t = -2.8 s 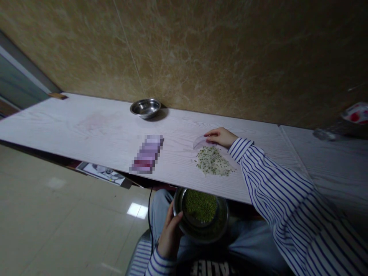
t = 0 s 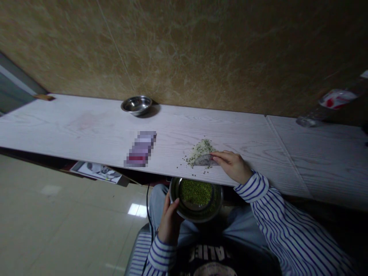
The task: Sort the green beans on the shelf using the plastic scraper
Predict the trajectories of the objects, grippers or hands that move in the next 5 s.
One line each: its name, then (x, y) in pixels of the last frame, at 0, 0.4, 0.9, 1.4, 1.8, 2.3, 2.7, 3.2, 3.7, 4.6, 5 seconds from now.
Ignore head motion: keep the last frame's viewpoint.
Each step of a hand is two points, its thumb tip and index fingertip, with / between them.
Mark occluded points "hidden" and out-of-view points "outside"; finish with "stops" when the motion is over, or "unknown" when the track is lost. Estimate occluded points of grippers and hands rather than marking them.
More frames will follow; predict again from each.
steel bowl of green beans: (197, 197) (197, 197) (198, 197) (199, 198) (200, 197) (199, 197) (198, 196) (198, 197) (194, 195) (190, 195) (189, 195)
clear plastic scraper: (205, 160) (221, 162) (221, 166) (224, 169) (220, 170) (216, 169) (213, 170) (201, 175) (202, 171) (207, 159) (197, 163)
left hand: (178, 197)/(173, 185) (179, 196)/(173, 184) (180, 197)/(175, 184) (182, 197)/(177, 184) (182, 197)/(177, 184) (182, 198)/(176, 185) (181, 197)/(175, 184) (181, 197)/(175, 183) (177, 196)/(171, 182) (172, 194)/(168, 182) (171, 195)/(166, 183)
right hand: (214, 157)/(207, 155) (233, 160)/(226, 157) (232, 165)/(226, 162) (236, 169)/(230, 165) (232, 170)/(226, 165) (227, 169)/(221, 163) (221, 169)/(215, 165) (212, 172)/(205, 168) (212, 172)/(208, 166) (214, 161)/(212, 155) (205, 165)/(201, 159)

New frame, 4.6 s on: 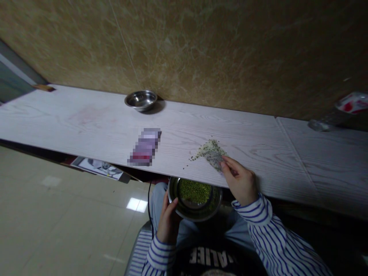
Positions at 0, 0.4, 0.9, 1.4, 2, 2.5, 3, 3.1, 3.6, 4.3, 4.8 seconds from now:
steel bowl of green beans: (195, 197) (194, 196) (195, 197) (194, 196) (192, 195) (191, 196) (190, 194) (190, 194) (181, 192) (181, 198) (190, 202)
clear plastic scraper: (214, 160) (204, 165) (202, 166) (206, 163) (208, 159) (203, 154) (198, 155) (197, 157) (193, 157) (189, 173) (224, 159)
left hand: (177, 196)/(172, 182) (176, 196)/(170, 183) (177, 196)/(171, 182) (177, 197)/(171, 183) (174, 196)/(171, 184) (173, 196)/(170, 184) (173, 195)/(168, 182) (172, 195)/(168, 183) (164, 195)/(160, 182) (163, 200)/(159, 185) (172, 203)/(168, 188)
right hand: (223, 163)/(220, 157) (213, 168)/(209, 161) (213, 167)/(208, 161) (215, 165)/(210, 158) (216, 162)/(211, 156) (211, 156)/(206, 150) (208, 157)/(203, 152) (208, 158)/(202, 153) (204, 156)/(197, 152) (197, 169)/(190, 166) (230, 160)/(228, 154)

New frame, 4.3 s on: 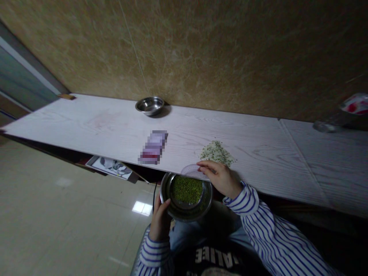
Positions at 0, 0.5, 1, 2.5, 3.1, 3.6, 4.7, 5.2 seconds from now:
steel bowl of green beans: (186, 195) (195, 200) (203, 202) (163, 199) (120, 207) (119, 204) (163, 204) (189, 200)
clear plastic scraper: (193, 171) (227, 159) (230, 168) (200, 153) (173, 164) (171, 160) (222, 147) (226, 165)
left hand: (169, 197)/(166, 184) (177, 200)/(174, 187) (184, 199)/(181, 186) (144, 207)/(144, 196) (104, 223)/(104, 216) (103, 221)/(103, 211) (144, 208)/(146, 201) (169, 198)/(171, 188)
right hand: (201, 168)/(195, 165) (233, 159)/(231, 155) (239, 167)/(234, 164) (210, 152)/(205, 145) (173, 152)/(163, 148) (167, 149)/(160, 148) (230, 145)/(226, 139) (236, 167)/(230, 161)

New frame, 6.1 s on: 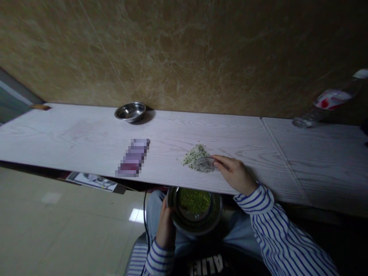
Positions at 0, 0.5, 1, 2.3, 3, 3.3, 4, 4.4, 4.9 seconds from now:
clear plastic scraper: (205, 163) (213, 158) (210, 161) (206, 168) (213, 172) (215, 172) (214, 177) (211, 177) (212, 179)
right hand: (215, 163)/(208, 157) (222, 160)/(216, 152) (217, 161)/(210, 155) (217, 170)/(210, 163) (223, 173)/(216, 166) (224, 173)/(217, 166) (223, 177)/(217, 170) stops

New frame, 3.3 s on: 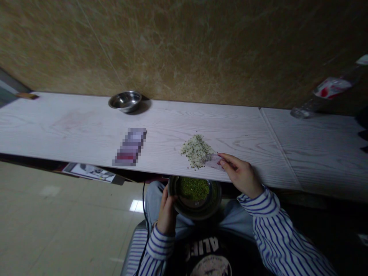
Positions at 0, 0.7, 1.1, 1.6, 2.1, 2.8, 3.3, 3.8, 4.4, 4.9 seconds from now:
clear plastic scraper: (212, 161) (211, 166) (209, 166) (209, 168) (208, 169) (213, 163) (213, 165) (213, 167) (210, 166) (208, 166)
right hand: (221, 161)/(215, 155) (221, 165)/(214, 159) (219, 165)/(212, 159) (219, 167)/(213, 161) (218, 168)/(212, 162) (222, 164)/(217, 158) (224, 165)/(218, 159) (224, 167)/(218, 160) (221, 167)/(215, 160) (219, 166)/(212, 160)

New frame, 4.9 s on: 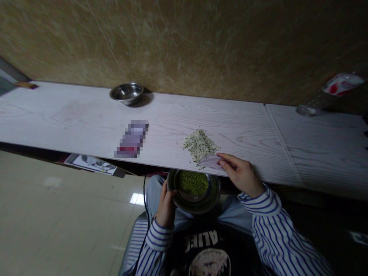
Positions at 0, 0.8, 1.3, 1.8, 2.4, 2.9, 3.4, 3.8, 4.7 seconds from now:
clear plastic scraper: (210, 161) (205, 167) (208, 162) (209, 162) (209, 158) (204, 158) (199, 160) (202, 163) (210, 141)
right hand: (221, 161)/(214, 155) (216, 166)/(208, 160) (219, 162)/(212, 156) (220, 162)/(214, 155) (220, 159)/(213, 152) (214, 158)/(207, 152) (210, 160)/(202, 154) (211, 162)/(204, 156) (219, 141)/(214, 135)

